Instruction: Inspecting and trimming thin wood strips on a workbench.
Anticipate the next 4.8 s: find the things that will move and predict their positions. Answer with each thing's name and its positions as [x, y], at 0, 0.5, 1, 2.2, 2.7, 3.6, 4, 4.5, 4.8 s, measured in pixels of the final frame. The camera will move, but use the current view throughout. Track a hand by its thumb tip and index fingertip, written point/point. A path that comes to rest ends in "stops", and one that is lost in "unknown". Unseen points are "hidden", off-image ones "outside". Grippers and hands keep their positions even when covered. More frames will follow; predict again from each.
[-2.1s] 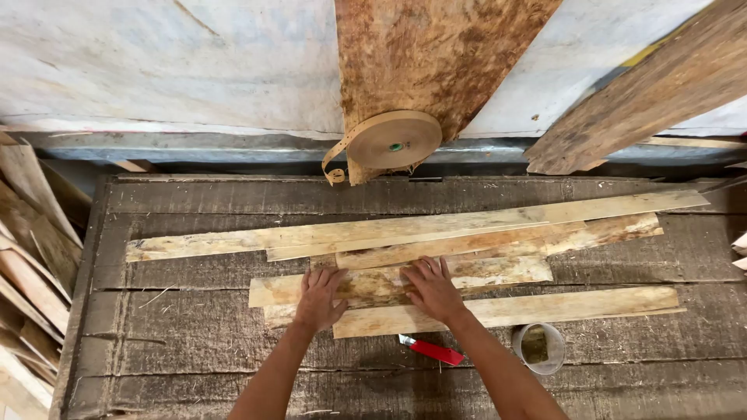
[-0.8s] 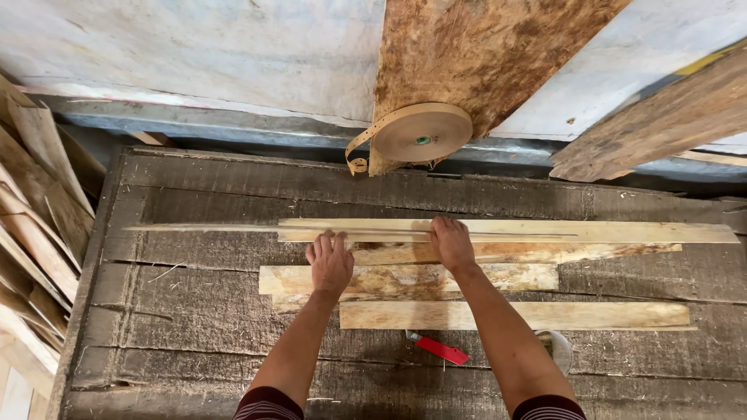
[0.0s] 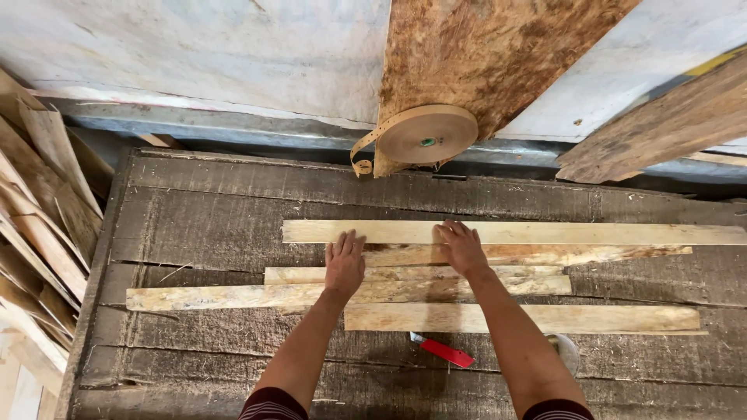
long pale wood strip: [514, 233] [511, 235] [512, 234] [490, 219] [450, 209] [401, 194] [399, 195] [378, 187] [377, 188]
left hand: [362, 257]/[361, 237] [361, 250]/[360, 231] [359, 246]/[358, 228] [372, 232]/[371, 208] [374, 234]/[366, 208] [358, 224]/[344, 198] stops
right hand: [439, 248]/[438, 226] [443, 246]/[440, 227] [445, 248]/[440, 230] [446, 235]/[446, 210] [442, 227]/[443, 197] [405, 205]/[404, 183] [437, 211]/[429, 191] [407, 205]/[405, 184] [426, 206]/[426, 184]

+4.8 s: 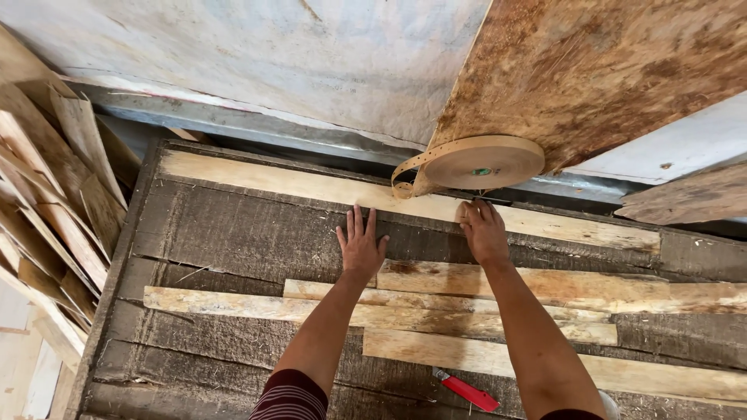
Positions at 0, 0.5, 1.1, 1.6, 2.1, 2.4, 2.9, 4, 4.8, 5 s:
curved pale wood strip: [558, 366] [558, 366] [558, 366] [558, 366] [558, 366] [558, 366] [558, 366] [565, 379] [568, 352] [571, 349]
left hand: [386, 236]/[371, 208] [385, 234]/[368, 206] [385, 233]/[368, 206] [383, 233]/[368, 206] [383, 232]/[368, 205] [383, 229]/[365, 204] [386, 231]/[367, 204] [385, 350]/[381, 318] [401, 361]/[397, 332] [381, 342]/[392, 330]
right hand: [462, 225]/[465, 202] [458, 225]/[460, 204] [465, 223]/[454, 205] [436, 224]/[443, 204] [469, 225]/[467, 204] [468, 221]/[465, 202] [474, 231]/[463, 205] [441, 383]/[445, 342] [449, 356]/[446, 331] [461, 353]/[454, 329]

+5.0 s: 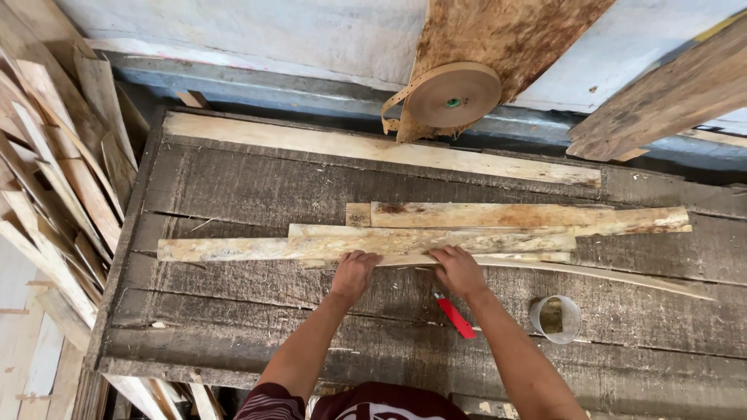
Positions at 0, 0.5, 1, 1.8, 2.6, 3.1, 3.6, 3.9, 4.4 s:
long narrow gray-speckled wood strip: [366, 246] [366, 246] [366, 272] [355, 278] stops
brown-blotched wood strip: [430, 233] [430, 233] [430, 233] [427, 241] [403, 307] [369, 338] [295, 355] [276, 357] [254, 354]
curved pale wood strip: [531, 265] [527, 208] [509, 209] stops
left hand: [370, 267]/[379, 257] [367, 239]/[348, 209] [370, 263]/[363, 242] [356, 251]/[359, 223] [364, 317]/[359, 281] [332, 346]/[326, 309] [265, 368]/[260, 330] [243, 363]/[241, 332] [221, 354]/[215, 329]
right hand: [438, 269]/[431, 251] [439, 220]/[442, 198] [436, 262]/[438, 248] [438, 256]/[442, 225] [404, 327]/[413, 293] [368, 361]/[374, 325] [318, 375]/[324, 344] [299, 370]/[307, 343] [283, 357]/[288, 341]

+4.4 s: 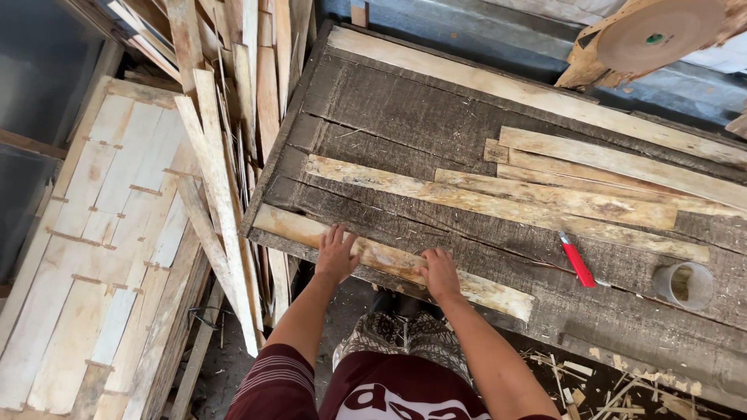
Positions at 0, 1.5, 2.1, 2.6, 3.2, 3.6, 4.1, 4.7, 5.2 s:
wide orange-stained wood strip: [648, 198] [648, 198] [648, 198] [648, 198] [642, 204] [646, 206] [647, 210] [646, 206] [653, 234]
tan wood strip with dark end: [609, 176] [609, 176] [609, 176] [609, 176] [599, 182] [615, 168] [624, 161] stops
red utility knife: [577, 260] [569, 264] [549, 245] [556, 215] [558, 205] [572, 195] [574, 199] [577, 198] [578, 217]
left hand: [358, 256]/[354, 234] [476, 270]/[478, 246] [500, 242]/[497, 229] [509, 203]/[511, 182] [513, 201]/[509, 181] [520, 193]/[514, 167] [522, 193]/[514, 174] [531, 171]/[505, 181] [556, 208]/[529, 201]
right hand: [417, 269]/[424, 256] [566, 280]/[581, 263] [570, 254]/[577, 242] [579, 217]/[583, 196] [574, 205]/[581, 187] [599, 197]/[600, 174] [597, 200]/[606, 187] [600, 209]/[602, 182] [594, 223]/[599, 217]

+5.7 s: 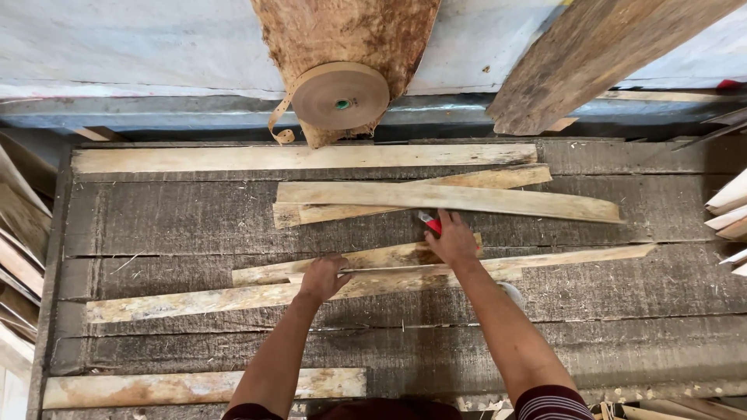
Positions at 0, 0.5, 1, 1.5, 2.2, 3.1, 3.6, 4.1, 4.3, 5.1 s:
wide orange-stained wood strip: [473, 266] [464, 251] [466, 252] [454, 254] [466, 266] [502, 336] [541, 376] [553, 367] stops
red utility knife: [433, 224] [421, 247] [424, 248] [428, 253] [438, 273] [461, 357] [508, 395] [524, 381] stops
left hand: [351, 276]/[346, 266] [352, 279]/[340, 247] [340, 270]/[338, 247] [343, 264]/[337, 262] [374, 310]/[353, 267] [385, 370]/[377, 335] [430, 402]/[430, 369] [451, 396]/[451, 365] [441, 387]/[449, 362] [437, 390]/[447, 364]
right hand: [427, 233]/[442, 210] [413, 273]/[417, 239] [425, 262]/[428, 240] [425, 263]/[435, 247] [436, 295]/[434, 260] [456, 377]/[459, 342] [501, 415]/[504, 379] [522, 404]/[524, 368] [523, 393]/[523, 364] [521, 392]/[523, 367]

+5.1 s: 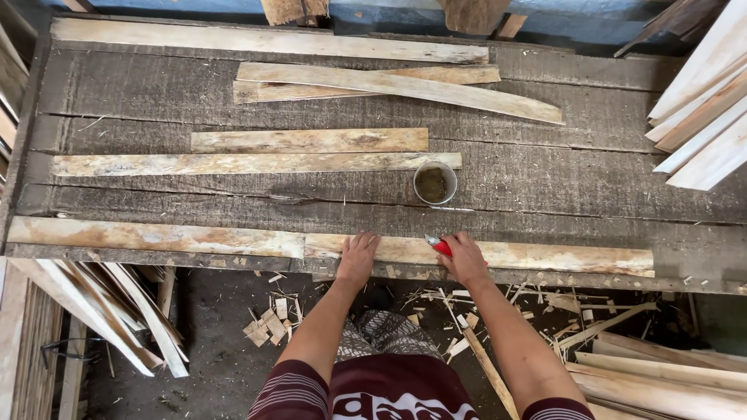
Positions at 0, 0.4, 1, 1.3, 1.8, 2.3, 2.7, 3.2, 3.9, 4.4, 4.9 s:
red utility knife: [441, 247] [441, 246] [440, 245] [434, 239] [375, 217] [284, 166] [278, 160] [278, 167] [273, 154] stops
left hand: [367, 257]/[378, 235] [371, 254]/[377, 236] [371, 256]/[376, 238] [367, 252]/[372, 234] [313, 226]/[311, 210] [224, 190]/[216, 169] [218, 191]/[210, 164] [215, 192]/[210, 168] [231, 170]/[236, 164] [232, 165]/[237, 165] [249, 190]/[242, 160]
right hand: [439, 257]/[444, 237] [440, 255]/[443, 238] [439, 254]/[444, 241] [433, 245]/[438, 231] [368, 221]/[376, 212] [284, 172]/[283, 151] [273, 170]/[278, 153] [275, 178]/[282, 158] [268, 160]/[275, 149] [274, 158]/[282, 153] [278, 162]/[283, 156]

